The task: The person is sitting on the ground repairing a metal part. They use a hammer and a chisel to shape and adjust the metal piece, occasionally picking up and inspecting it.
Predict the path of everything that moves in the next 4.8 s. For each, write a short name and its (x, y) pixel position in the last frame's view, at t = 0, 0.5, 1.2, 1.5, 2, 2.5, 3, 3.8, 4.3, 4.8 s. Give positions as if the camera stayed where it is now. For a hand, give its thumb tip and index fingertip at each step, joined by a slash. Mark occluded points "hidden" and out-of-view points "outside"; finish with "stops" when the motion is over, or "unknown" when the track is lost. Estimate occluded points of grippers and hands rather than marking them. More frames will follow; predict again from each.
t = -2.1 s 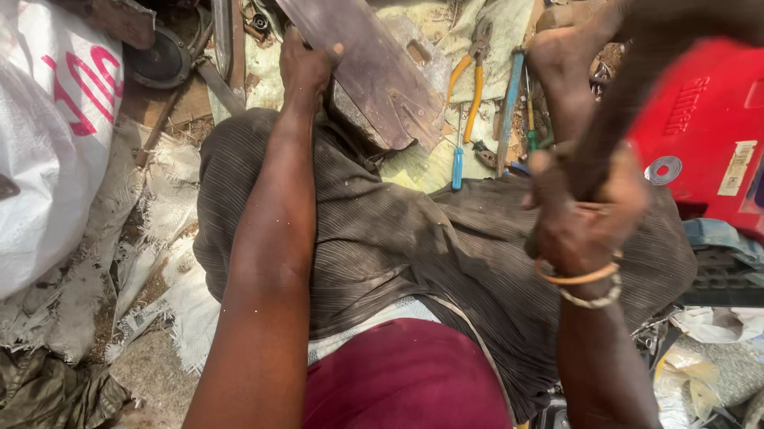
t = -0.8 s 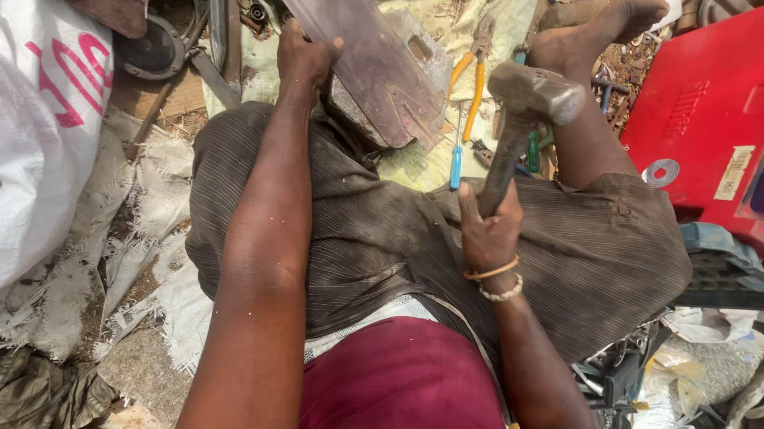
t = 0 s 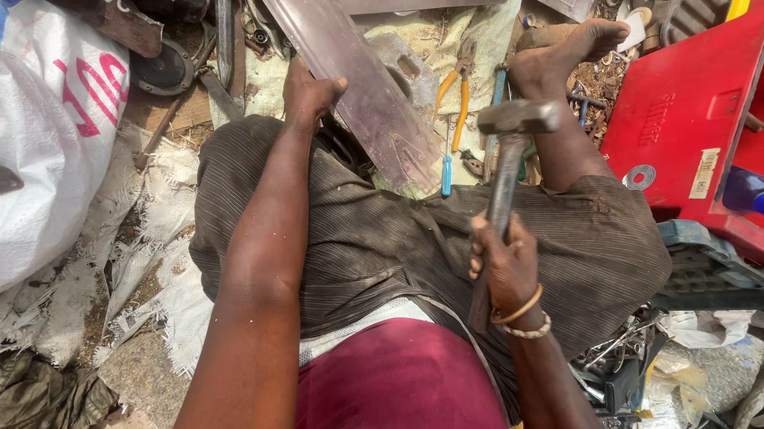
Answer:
steel hammer: (504, 185) (425, 170) (427, 161) (679, 207) (534, 113) (465, 192) (639, 180) (465, 199) (445, 191) (430, 195)
mauve metal fan blade: (358, 77) (362, 81) (362, 66) (367, 85) (354, 67) (359, 83) (355, 78) (354, 57) stops
steel chisel: (224, 42) (224, 42) (224, 42) (224, 42) (224, 42) (224, 42) (224, 42) (224, 42) outside (312, 41)
left hand: (339, 78)/(309, 61) (342, 76)/(302, 58) (354, 76)/(309, 52) (349, 73)/(298, 53) (343, 69)/(303, 49) (347, 68)/(300, 46) (335, 66)/(308, 54) (193, 13)/(207, 13) (234, 28)/(206, 8) (271, 40)/(257, 46)
right hand: (480, 219)/(484, 222) (410, 204)/(423, 216) (423, 219)/(432, 220) (557, 188)/(572, 201) (492, 183)/(502, 193) (432, 212)/(444, 215) (527, 171)/(530, 187) (449, 214)/(453, 216) (431, 212)/(442, 203) (433, 203)/(449, 186)

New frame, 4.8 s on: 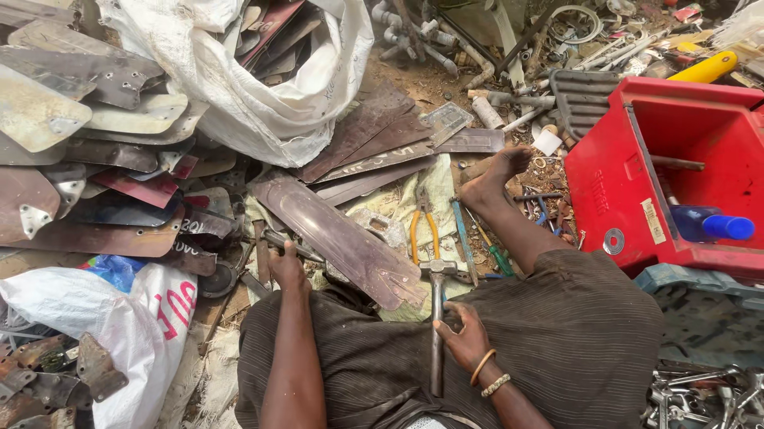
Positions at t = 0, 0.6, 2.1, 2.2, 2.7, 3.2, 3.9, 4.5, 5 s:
mauve metal fan blade: (338, 238) (338, 238) (335, 203) (337, 206) (303, 195) (305, 197) (303, 209) (337, 204) (315, 208)
steel chisel: (292, 247) (309, 285) (286, 175) (287, 178) (302, 182) (306, 178) (306, 183) (299, 176) (348, 194)
left hand: (291, 245)/(284, 251) (288, 260)/(296, 261) (330, 196)/(332, 194) (330, 196)/(332, 191) (342, 196)/(342, 190) (344, 195)/(344, 191) (343, 198)/(342, 190) (331, 189)/(329, 181) (379, 210)/(371, 195)
right hand: (436, 325)/(448, 306) (486, 310)/(461, 295) (409, 262)/(412, 227) (412, 263)/(413, 230) (382, 255)/(382, 223) (374, 265)/(379, 229) (382, 267)/(380, 238) (391, 251)/(388, 226) (375, 263)/(381, 235)

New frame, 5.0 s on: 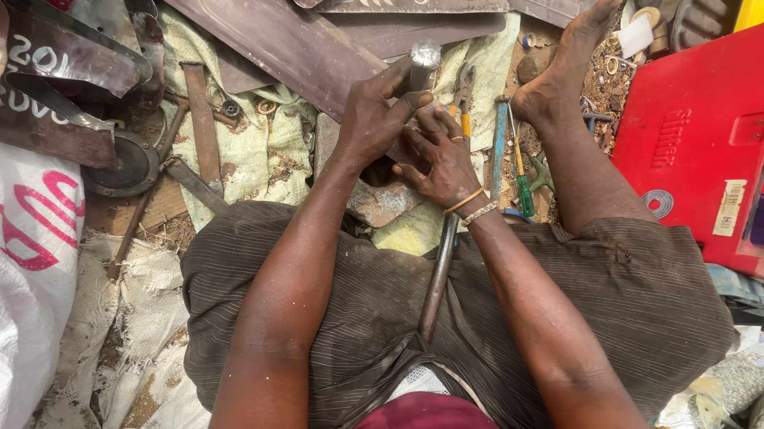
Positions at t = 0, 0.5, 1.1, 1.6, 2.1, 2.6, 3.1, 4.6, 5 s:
steel hammer: (441, 262) (441, 262) (441, 262) (441, 262) (444, 252) (445, 252) (497, 240) (659, 155) (722, 177)
mauve metal fan blade: (313, 57) (312, 62) (309, 62) (316, 72) stops
steel chisel: (418, 81) (414, 84) (403, 74) (393, 65) (406, 74) (412, 82) (424, 91) (423, 88) (425, 103)
left hand: (430, 97)/(419, 60) (425, 98)/(417, 63) (404, 72)/(406, 50) (408, 74)/(405, 63) (417, 92)/(407, 61) (424, 100)/(416, 65) (433, 109)/(432, 74) (426, 106)/(429, 84) (437, 116)/(433, 82)
right hand: (394, 170)/(407, 125) (394, 176)/(424, 106) (426, 132)/(427, 130) (468, 205)/(479, 201) (434, 238)/(468, 224) (435, 240)/(465, 227) (486, 218)/(487, 206) (599, 112)/(589, 95) (703, 151)/(679, 139)

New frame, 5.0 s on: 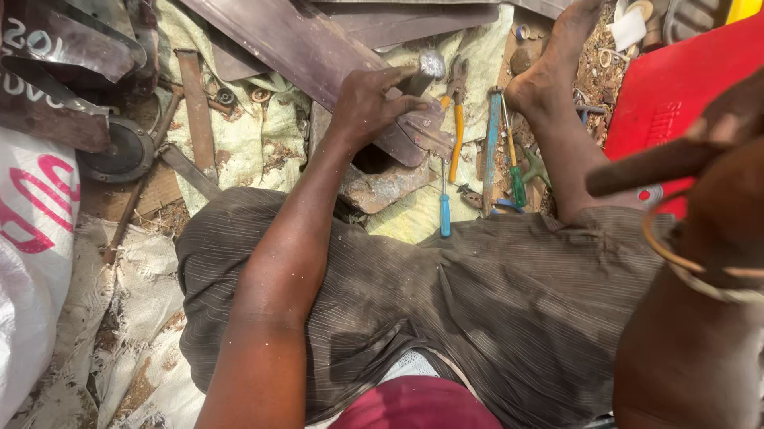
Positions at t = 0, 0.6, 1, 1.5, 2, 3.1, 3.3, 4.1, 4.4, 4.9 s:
steel hammer: (704, 149) (690, 98) (696, 179) (465, 272) (432, 278) stops
mauve metal fan blade: (313, 54) (313, 54) (313, 54) (313, 54) (304, 30) (307, 25) (306, 19) (379, 30) (378, 24) (372, 1)
steel chisel: (417, 86) (425, 79) (413, 94) (376, 57) (367, 41) (374, 37) (372, 32) (369, 22) (365, 19) outside
left hand: (429, 99)/(425, 64) (420, 99)/(421, 84) (424, 110)/(417, 80) (387, 56)/(384, 51) (387, 40)/(380, 33) (387, 45)/(381, 36) (387, 45)/(378, 35) (383, 36)/(374, 21) (380, 27)/(374, 18) outside
right hand: (687, 124)/(665, 115) (595, 116)/(588, 94) (657, 109)/(649, 101) (457, 246)/(452, 261) (439, 156)/(459, 127) (399, 150)/(402, 122) (405, 142)/(407, 117) (422, 110)/(435, 77) (428, 109)/(441, 64) (470, 64)/(476, 73)

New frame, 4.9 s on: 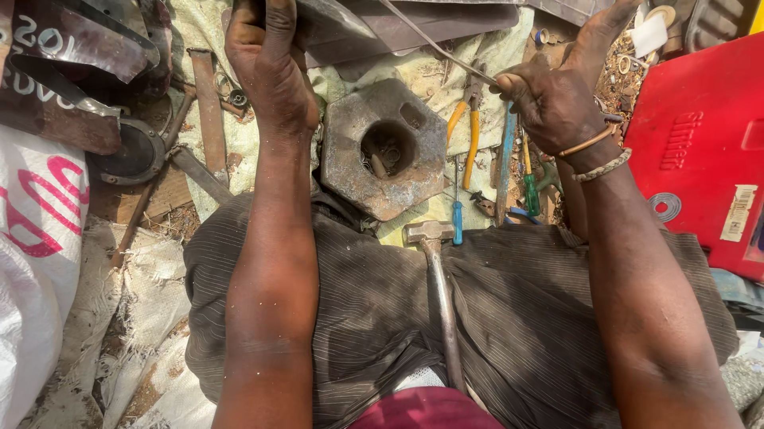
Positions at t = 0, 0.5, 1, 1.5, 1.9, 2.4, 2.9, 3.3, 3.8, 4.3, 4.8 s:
mauve metal fan blade: (412, 26) (392, 58) (366, 75) (360, 58) (368, 46) (429, 66) (360, 50) (376, 49) (355, 41) (355, 41) (357, 49)
steel chisel: (334, 17) (348, 21) (372, 34) (435, 93) (429, 70) (414, 43) (423, 60) (432, 75) (419, 46) (420, 50) (432, 69)
left hand: (284, 6)/(289, 7) (302, 8)/(297, 46) (357, 18)/(361, 23) (447, 98)/(446, 74) (443, 83)/(434, 72) (424, 59)/(420, 37) (439, 77)/(436, 64) (444, 96)/(439, 80) (434, 74)/(430, 59) (441, 70)/(438, 48) (444, 91)/(439, 66)
right hand: (501, 85)/(505, 91) (468, 119)/(469, 118) (417, 158)/(428, 139) (410, 152)/(415, 136) (414, 142)/(425, 118) (453, 129)/(465, 107) (414, 146)/(426, 125) (413, 149)/(430, 119) (400, 159)/(422, 123) (389, 165)/(393, 112) (378, 159)/(436, 98)

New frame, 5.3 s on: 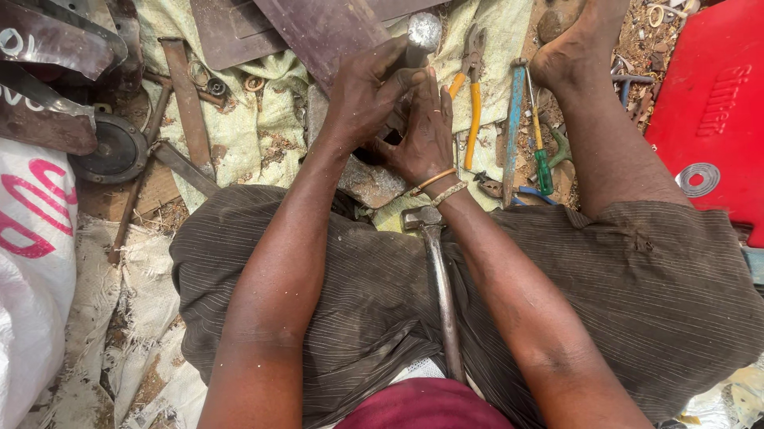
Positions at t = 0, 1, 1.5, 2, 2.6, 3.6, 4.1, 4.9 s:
steel hammer: (442, 282) (439, 281) (715, 298) outside outside outside outside (472, 255)
mauve metal fan blade: (328, 33) (326, 50) stops
steel chisel: (414, 55) (425, 67) (422, 73) (420, 58) (423, 79) (422, 87) (418, 83) (286, 6)
left hand: (424, 79)/(417, 44) (430, 86)/(434, 47) (428, 92)/(431, 56) (430, 84)/(433, 54) (426, 102)/(427, 71) (426, 99)/(419, 67) (420, 83)/(418, 66) outside
right hand: (365, 138)/(420, 67) (418, 251)/(448, 227) (609, 204)/(624, 186) (561, 92)/(566, 63) (546, 100)/(560, 79) (563, 73)/(593, 49) (587, 17)/(608, 20) (456, 236)/(467, 238)

